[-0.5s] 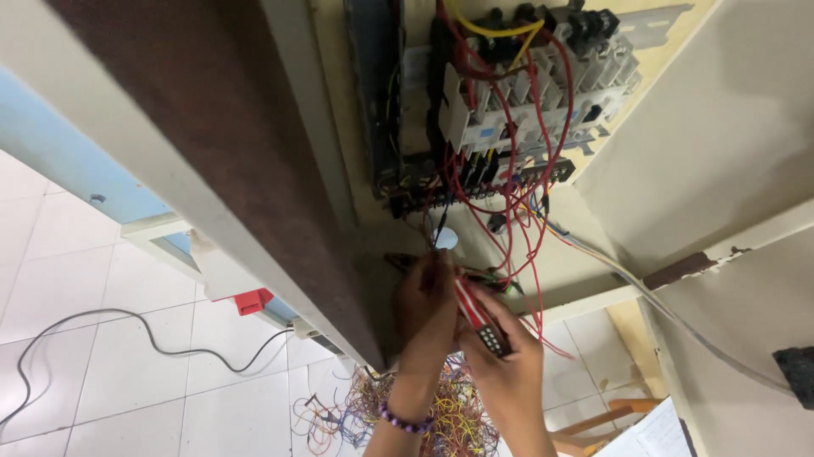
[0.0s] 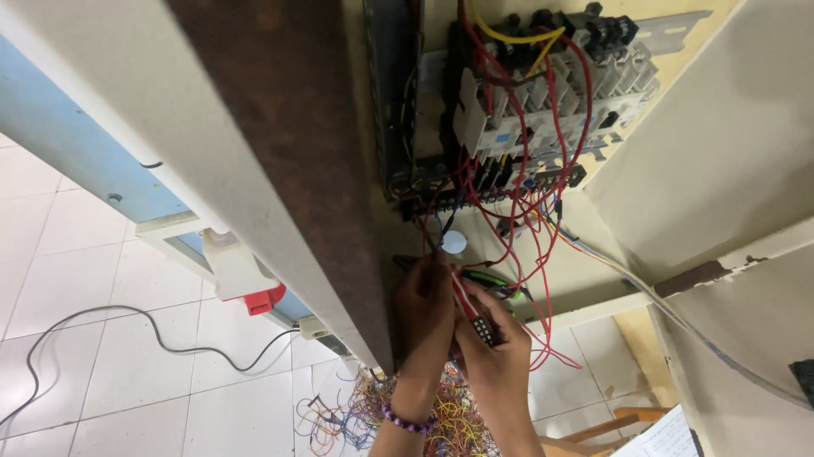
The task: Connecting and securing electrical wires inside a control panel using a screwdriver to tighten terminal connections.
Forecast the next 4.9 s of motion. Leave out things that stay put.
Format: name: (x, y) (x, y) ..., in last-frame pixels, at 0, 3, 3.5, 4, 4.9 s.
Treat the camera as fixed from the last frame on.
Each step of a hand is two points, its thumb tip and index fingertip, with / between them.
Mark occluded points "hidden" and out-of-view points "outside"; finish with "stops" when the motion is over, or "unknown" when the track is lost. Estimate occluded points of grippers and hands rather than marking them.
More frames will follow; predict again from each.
red and white screwdriver: (463, 294) (445, 294) (494, 381) outside (497, 273)
thin dark wire: (434, 250) hidden (432, 258) (432, 258) (420, 233)
right hand: (454, 311)/(457, 282) (461, 338)/(441, 332) unknown

